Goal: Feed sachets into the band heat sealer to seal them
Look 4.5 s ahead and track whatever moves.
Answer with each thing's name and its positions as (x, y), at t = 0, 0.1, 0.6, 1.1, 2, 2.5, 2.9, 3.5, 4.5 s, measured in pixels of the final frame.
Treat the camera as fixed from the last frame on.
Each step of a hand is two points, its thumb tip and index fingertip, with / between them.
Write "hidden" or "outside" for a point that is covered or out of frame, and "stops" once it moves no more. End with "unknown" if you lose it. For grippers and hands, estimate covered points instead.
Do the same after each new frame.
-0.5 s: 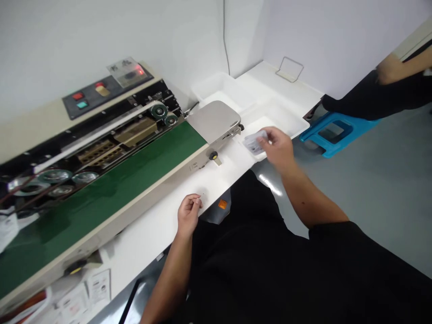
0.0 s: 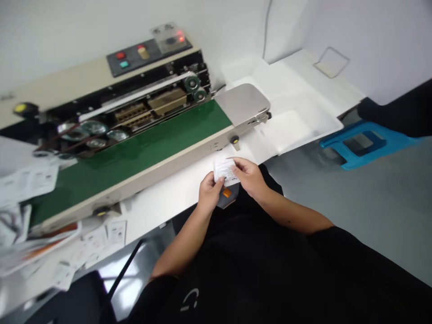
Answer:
white printed sachet: (225, 170) (223, 168) (219, 179) (224, 174) (234, 109) (213, 93) (198, 99) (165, 114) (165, 114)
white printed sachet: hidden hidden (208, 174) (201, 180) (193, 182) (192, 182) (191, 182) (199, 176) (218, 116)
left hand: (223, 177)/(222, 176) (220, 174)/(219, 177) (213, 174)/(213, 171) (209, 183)/(203, 184) (183, 177)/(186, 181) (183, 176)/(187, 180) (184, 176)/(187, 180) (197, 181)/(194, 182) (197, 180)/(199, 174)
right hand: (229, 168)/(226, 163) (225, 171)/(224, 163) (221, 182)/(221, 183) (221, 171)/(224, 171) (239, 112)/(237, 112) (220, 100)/(216, 93) (202, 101)/(202, 94) (213, 188)/(215, 187) (235, 126)/(237, 129)

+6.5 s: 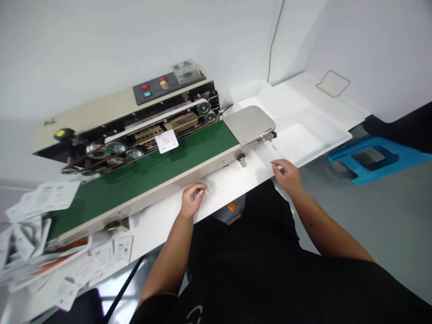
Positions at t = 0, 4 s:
right hand: (274, 166)/(270, 164) outside

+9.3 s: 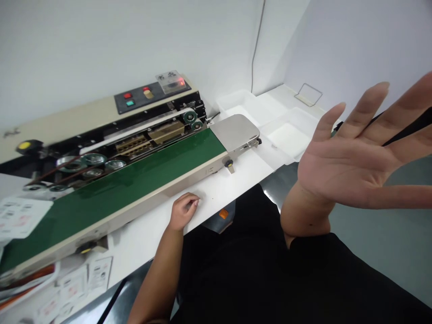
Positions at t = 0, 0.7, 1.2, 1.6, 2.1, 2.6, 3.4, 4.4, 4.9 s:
right hand: (375, 166)/outside (352, 136)/(427, 82) (336, 138)/(413, 92) (326, 139)/(425, 86) (356, 163)/(426, 89) (349, 217)/outside (295, 175)/(380, 106) (296, 175)/(359, 95) (318, 204)/(406, 114)

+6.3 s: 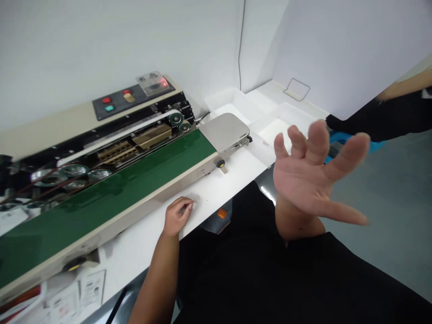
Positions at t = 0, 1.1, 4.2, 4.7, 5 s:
bunch of white sachets: (80, 293) (80, 293) (80, 293) (80, 293) (77, 304)
left hand: (192, 205)/(193, 205) (192, 205)/(194, 205) (186, 235)/(188, 229) (110, 285)/(63, 309) (105, 292)/(77, 298)
right hand: (292, 191)/(323, 107) (267, 185)/(306, 120) unknown

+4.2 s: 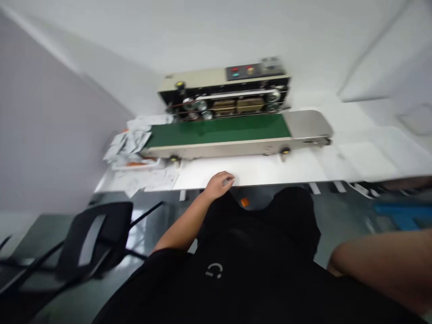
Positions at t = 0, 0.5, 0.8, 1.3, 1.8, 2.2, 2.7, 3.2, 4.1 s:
bunch of white sachets: (162, 177) (162, 177) (159, 179) (159, 175) (175, 174) (242, 179) (257, 178) (254, 167) (243, 167)
left hand: (232, 181)/(233, 180) (175, 182)/(154, 176) (171, 184)/(159, 177) (162, 182)/(161, 175) (175, 179)/(175, 170) (237, 184)/(245, 177) (255, 190)/(259, 174) (253, 172)/(245, 154) (244, 167)/(240, 165)

